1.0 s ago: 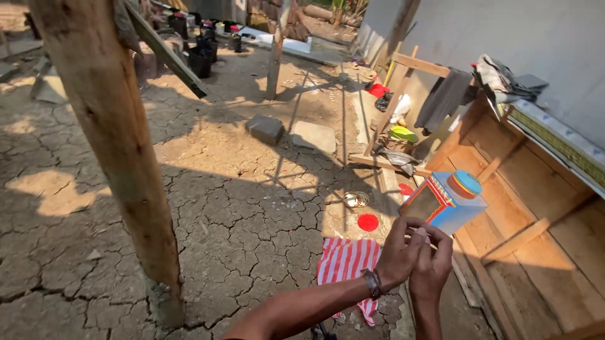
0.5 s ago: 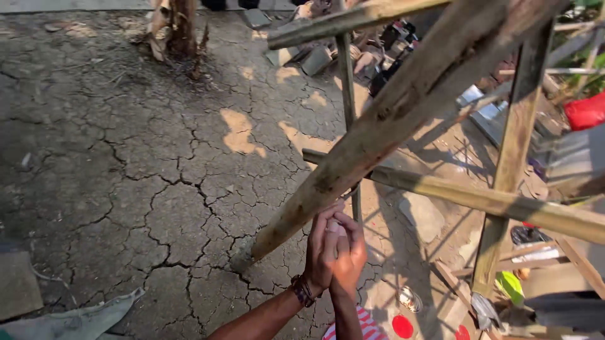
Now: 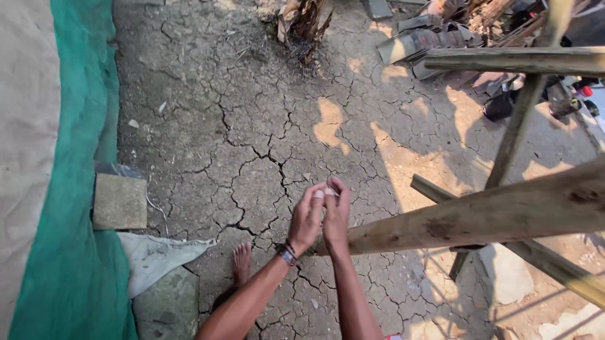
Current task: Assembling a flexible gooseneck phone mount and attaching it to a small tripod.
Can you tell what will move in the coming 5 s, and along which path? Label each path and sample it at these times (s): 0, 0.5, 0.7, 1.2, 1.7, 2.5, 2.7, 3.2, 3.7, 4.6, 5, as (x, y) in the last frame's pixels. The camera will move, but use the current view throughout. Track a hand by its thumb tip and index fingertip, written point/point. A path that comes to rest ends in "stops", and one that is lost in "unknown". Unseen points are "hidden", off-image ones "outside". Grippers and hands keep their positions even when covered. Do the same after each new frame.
small metal screw: (330, 192) (284, 112) (275, 91) (318, 55) (396, 42) (518, 22) (543, 15) (582, 41) hidden hidden hidden
left hand: (316, 192)/(322, 181) (233, 139)/(235, 137) (232, 110)/(232, 106) (276, 74)/(275, 79) outside (498, 6)/(494, 9) (523, 8)/(522, 9) (576, 40)/(574, 43) outside outside outside
right hand: (329, 190)/(333, 178) (281, 110)/(284, 106) (273, 86)/(275, 84) (313, 52)/(312, 58) (368, 3)/(365, 6) (520, 17)/(515, 19) (543, 10)/(539, 13) (594, 37)/(587, 39) outside outside outside

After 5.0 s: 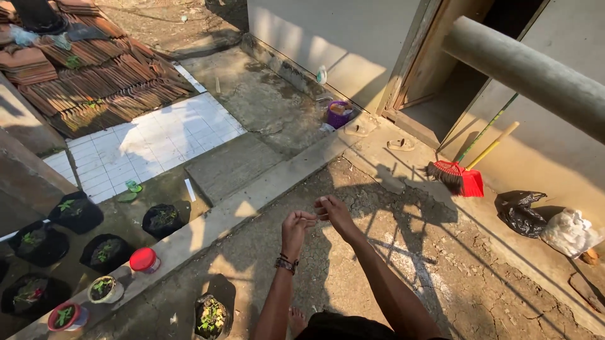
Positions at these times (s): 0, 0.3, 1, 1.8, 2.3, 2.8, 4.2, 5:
left hand: (305, 216)/(311, 217) (308, 165)/(312, 164) (335, 124)/(335, 124) (416, 76)/(416, 76) (447, 40)/(446, 41) (472, 36)/(472, 38) (591, 31)/(593, 34) outside
right hand: (322, 196)/(314, 203) (311, 158)/(307, 164) (342, 120)/(335, 123) (418, 77)/(414, 77) (453, 38)/(450, 38) (473, 37)/(472, 36) (601, 22)/(594, 25) outside

